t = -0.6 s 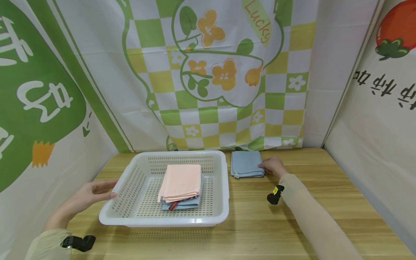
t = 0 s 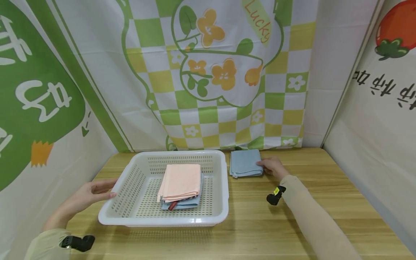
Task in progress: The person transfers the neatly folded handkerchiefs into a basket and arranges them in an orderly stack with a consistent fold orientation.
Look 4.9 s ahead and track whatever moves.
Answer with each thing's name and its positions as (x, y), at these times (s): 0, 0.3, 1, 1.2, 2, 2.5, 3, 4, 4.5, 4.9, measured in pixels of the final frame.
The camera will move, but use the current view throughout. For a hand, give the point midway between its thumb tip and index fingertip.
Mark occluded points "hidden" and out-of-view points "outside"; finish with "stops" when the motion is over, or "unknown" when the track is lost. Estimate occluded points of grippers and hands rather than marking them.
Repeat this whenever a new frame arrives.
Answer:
folded light blue handkerchief: (246, 163) (245, 163) (245, 163) (245, 162) (246, 162) (246, 161) (248, 161) (250, 160) (251, 158) (251, 156)
right hand: (251, 161) (250, 161) (249, 159) (249, 158) (248, 156) (249, 156) (249, 155) (251, 154) (253, 152) (253, 151)

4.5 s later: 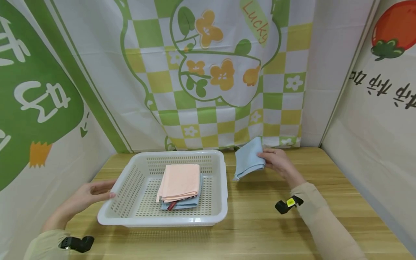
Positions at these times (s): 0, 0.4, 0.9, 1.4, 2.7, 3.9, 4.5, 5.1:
folded light blue handkerchief: (250, 157) (249, 156) (249, 152) (245, 148) (224, 150) (210, 153) (202, 157) (196, 159)
right hand: (252, 152) (252, 151) (252, 146) (248, 143) (227, 145) (213, 148) (205, 152) (199, 155)

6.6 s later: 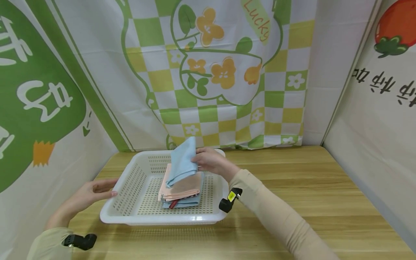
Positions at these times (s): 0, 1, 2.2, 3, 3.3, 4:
folded light blue handkerchief: (183, 162) (170, 163) (177, 175) (180, 177) (182, 177) (184, 179)
right hand: (187, 155) (175, 157) (184, 169) (190, 164) (193, 161) (200, 157)

